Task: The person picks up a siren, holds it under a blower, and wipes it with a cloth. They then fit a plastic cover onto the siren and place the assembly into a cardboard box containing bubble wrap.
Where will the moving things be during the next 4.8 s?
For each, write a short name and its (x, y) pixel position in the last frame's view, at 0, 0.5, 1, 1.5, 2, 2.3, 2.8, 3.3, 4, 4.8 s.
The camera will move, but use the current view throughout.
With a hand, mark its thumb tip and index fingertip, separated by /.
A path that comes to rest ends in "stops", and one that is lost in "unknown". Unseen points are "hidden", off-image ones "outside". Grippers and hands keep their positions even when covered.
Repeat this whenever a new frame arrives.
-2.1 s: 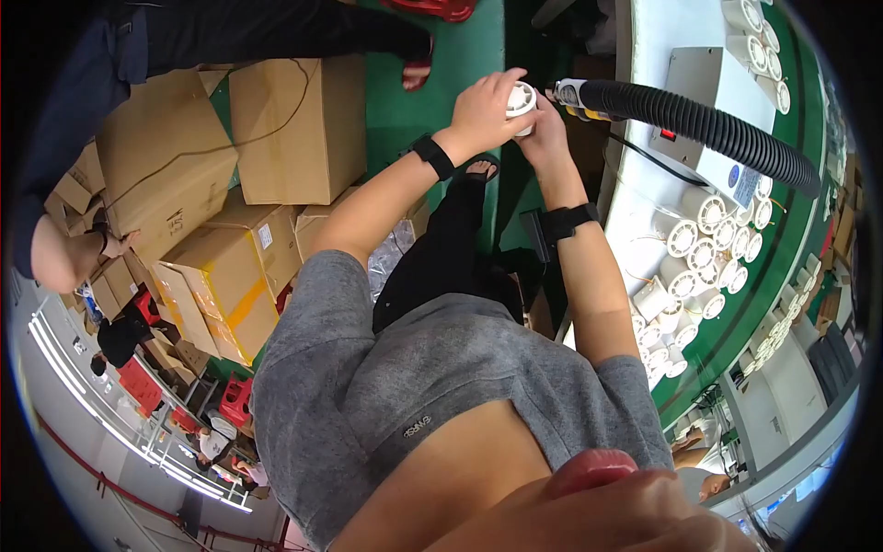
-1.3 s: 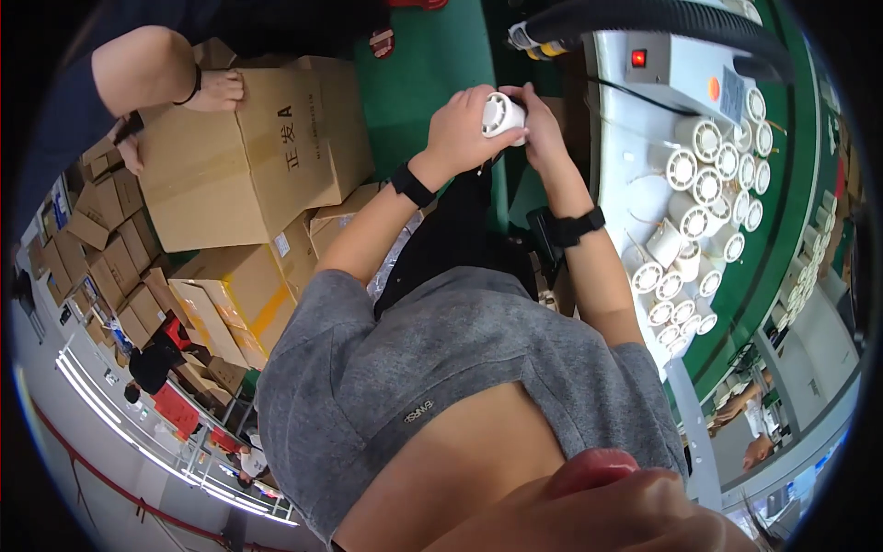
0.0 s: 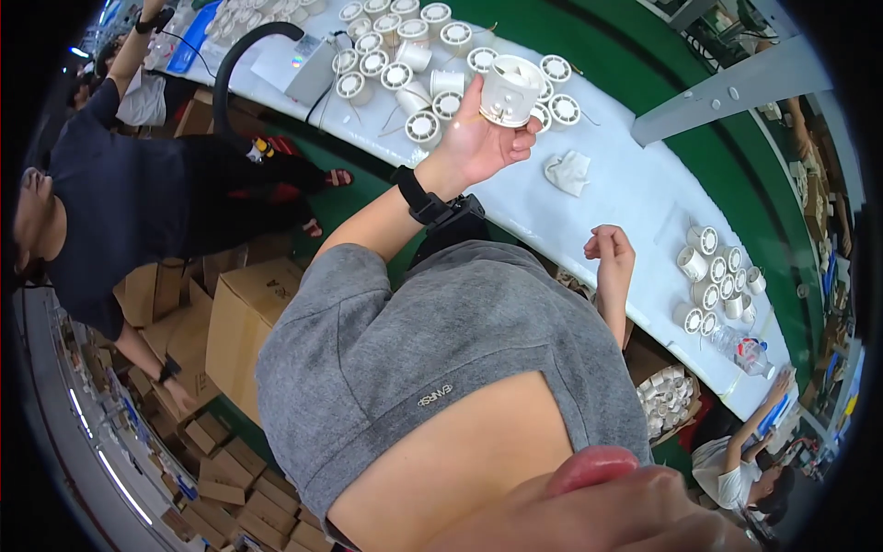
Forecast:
white cylindrical siren: (510, 91) (460, 40) (455, 46) (456, 52) stops
white cylindrical siren: (691, 264) (691, 264) (691, 264) (691, 264) (691, 264) (697, 259) (688, 272) (595, 229) (322, 197) (291, 171)
left hand: (478, 73)/(537, 100) (473, 45)/(459, 22) (455, 60)/(462, 33) (462, 70)/(471, 42) (485, 124)/(488, 102) (525, 220)/(527, 207) (614, 259)/(605, 241) (573, 179)/(582, 208) (306, 192)/(328, 187) (289, 166)/(287, 165)
right hand: (606, 227)/(594, 233) (516, 231)/(523, 218) (506, 248)/(515, 238) (506, 246)/(515, 236) (636, 273)/(645, 264) (692, 253)/(708, 260) (683, 270)/(700, 270) (611, 234)/(631, 198) (325, 180)/(338, 190) (301, 161)/(303, 173)

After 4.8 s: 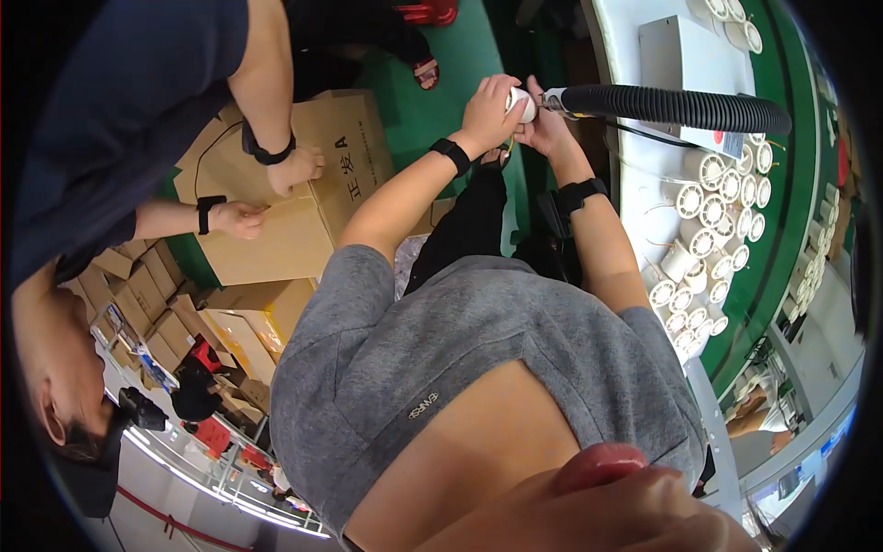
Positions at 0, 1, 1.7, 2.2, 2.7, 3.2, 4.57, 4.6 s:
white cylindrical siren: (520, 106) (609, 198) (745, 234) (749, 211) hidden hidden hidden hidden
white cylindrical siren: (635, 420) (635, 420) (635, 420) (637, 417) (648, 411) (653, 395) (507, 92) (506, 93)
left hand: (522, 97)/(513, 82) (610, 176)/(600, 167) (730, 234)/(755, 212) (743, 206)/(760, 185) (680, 401)/(667, 391) (673, 398)/(668, 393) (482, 72)/(485, 83) (490, 76)/(488, 90)
right hand: (526, 89)/(508, 94) (602, 229)/(643, 210) (608, 369)/(621, 367) (637, 416)/(643, 424) (642, 423)/(668, 416) (649, 416)/(678, 397) (497, 103)/(505, 79) (498, 104)/(507, 75)

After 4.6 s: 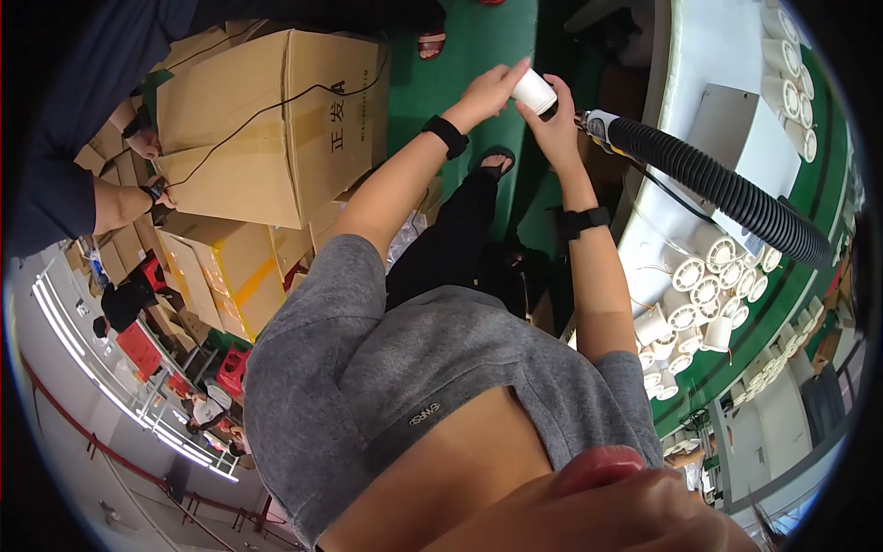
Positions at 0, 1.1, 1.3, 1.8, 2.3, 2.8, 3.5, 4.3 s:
white cylindrical siren: (535, 92) (627, 363) (626, 441) (631, 415) (654, 429) (703, 418) (649, 395) (654, 400)
white cylindrical siren: (668, 388) (668, 388) (668, 388) (668, 371) (666, 355) (667, 364) (671, 372) (677, 383)
white cylindrical siren: (637, 401) (637, 401) (637, 401) (637, 401) (658, 409) (677, 416) (657, 411) (630, 404)
left hand: (526, 69)/(516, 83) (628, 324)/(636, 318) (646, 362)/(640, 355) (654, 396)/(663, 407) (655, 356)/(664, 360) (657, 372)/(673, 369) (663, 355)/(682, 345) (552, 442)/(560, 433)
right hand: (523, 101)/(545, 75) (636, 315)/(616, 298) (643, 433)/(647, 412) (625, 392)/(649, 389) (642, 409)/(663, 407) (694, 403)/(704, 411) (638, 380)/(660, 376) (574, 416)/(581, 416)

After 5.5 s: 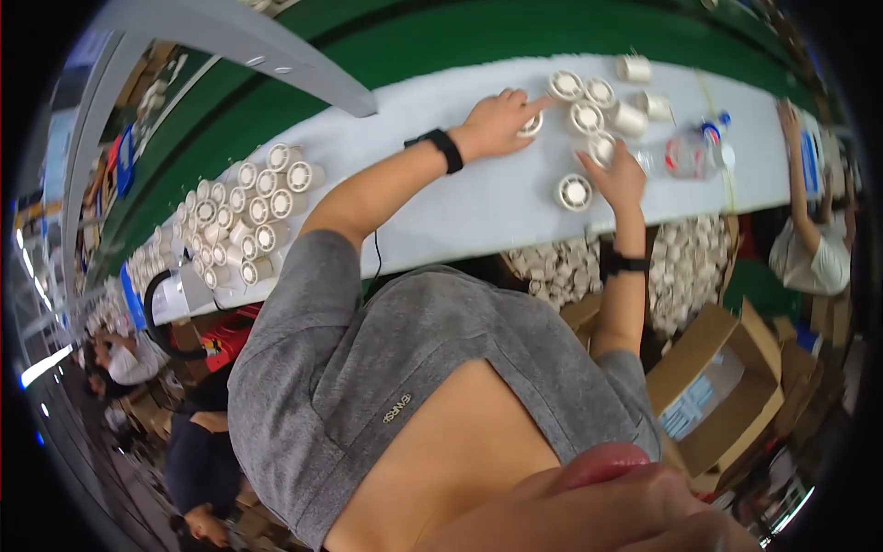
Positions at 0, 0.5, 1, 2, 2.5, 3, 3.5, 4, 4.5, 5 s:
white cylindrical siren: (528, 123) (368, 198) (353, 200) (290, 285) (258, 326) (269, 319) (273, 344) (344, 376) (353, 388) (345, 387)
white cylindrical siren: (602, 149) (432, 158) (389, 192) stops
white cylindrical siren: hidden hidden hidden (391, 159) (250, 321) (267, 299) (256, 310) (252, 321) (252, 327) (274, 345)
left hand: (527, 140)/(544, 105) (375, 209)/(365, 183) (373, 202)/(349, 180) (269, 286)/(274, 268) (245, 335)/(248, 321) (269, 330)/(267, 317) (269, 350)/(267, 341) (331, 382)/(335, 374) (343, 397)/(345, 387) (333, 395)/(336, 385)
right hand: (580, 154)/(610, 142) (429, 179)/(445, 131) (504, 174)/(527, 130) (390, 173)/(390, 136) (239, 287)/(238, 309) (256, 273)/(262, 291) (248, 296)/(257, 313) (247, 319)/(251, 328) (248, 320)/(249, 332) (259, 338)/(269, 339)

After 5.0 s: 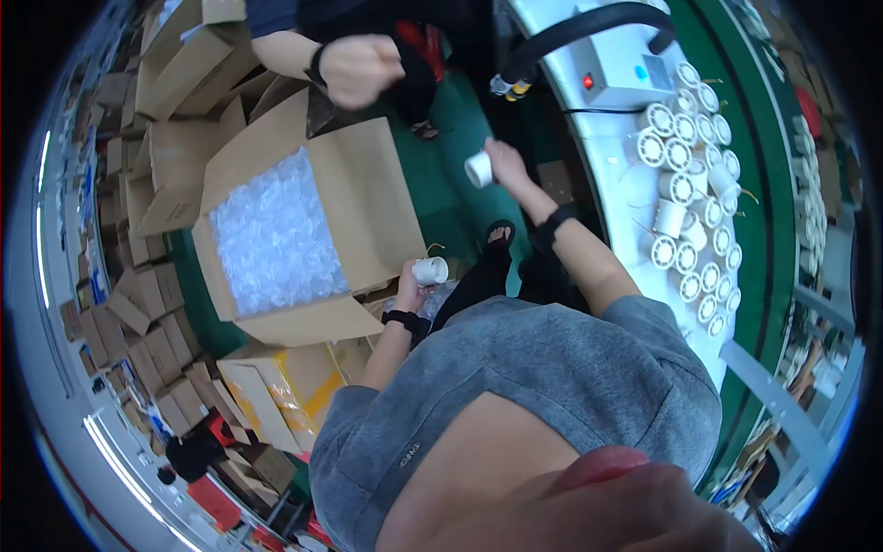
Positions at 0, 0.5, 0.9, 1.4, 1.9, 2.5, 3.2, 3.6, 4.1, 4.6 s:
white cylindrical siren: (430, 272) (629, 172) (702, 191) (703, 201) stops
white cylindrical siren: (688, 395) (688, 395) (688, 395) (688, 395) (681, 391) (663, 331) (636, 286) (579, 236) (483, 122) (480, 127)
white cylindrical siren: (694, 415) (694, 415) (694, 415) (694, 415) (694, 415) (694, 415) (694, 406) (669, 326) (597, 230) (535, 188)
white cylindrical siren: (480, 168) (693, 270) (720, 289) (708, 243) stops
left hand: (414, 259)/(430, 260) (631, 182)/(637, 151) (699, 210)/(717, 194) (704, 211)/(711, 190) (697, 337)/(696, 328) (686, 325)/(683, 336) (648, 295)/(658, 269) (582, 212)/(588, 234) (466, 110)/(481, 116) (461, 108)/(468, 111)
right hand: (487, 142)/(483, 153) (683, 271)/(715, 263) (713, 285)/(743, 280) (723, 275)/(731, 263) (676, 385)/(694, 394) (686, 355)/(712, 343) (699, 402)/(704, 403) (700, 306)/(667, 288) (625, 204)/(597, 203) (537, 164)/(525, 158)

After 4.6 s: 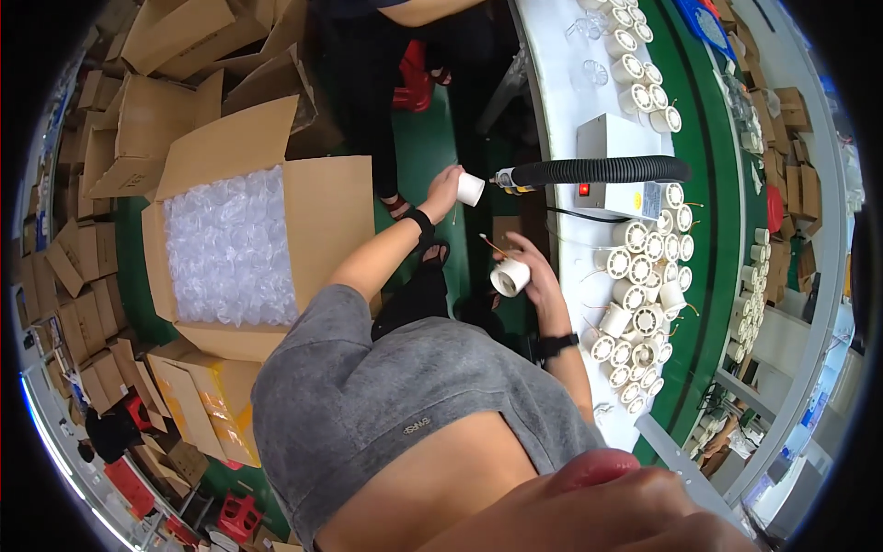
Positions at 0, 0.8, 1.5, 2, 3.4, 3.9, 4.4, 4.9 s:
white cylindrical siren: (469, 189) (478, 187) (461, 192) (432, 197) (576, 335) (584, 367) (532, 315) (478, 184)
white cylindrical siren: (510, 276) (486, 230) (483, 235) (480, 191) (644, 442) (624, 412) (624, 432) (624, 432)
left hand: (458, 166)/(463, 170) (478, 180)/(484, 169) (456, 165)/(460, 176) (416, 175)/(428, 182) (592, 312)/(591, 325) (598, 356)/(600, 358) (541, 294)/(537, 303) (464, 165)/(480, 178)
right hand: (518, 251)/(507, 240) (483, 192)/(474, 195) (482, 204)/(483, 201) (487, 180)/(473, 179) (658, 455)/(669, 425) (634, 423)/(632, 416) (647, 429)/(653, 425) (621, 374)/(625, 362)

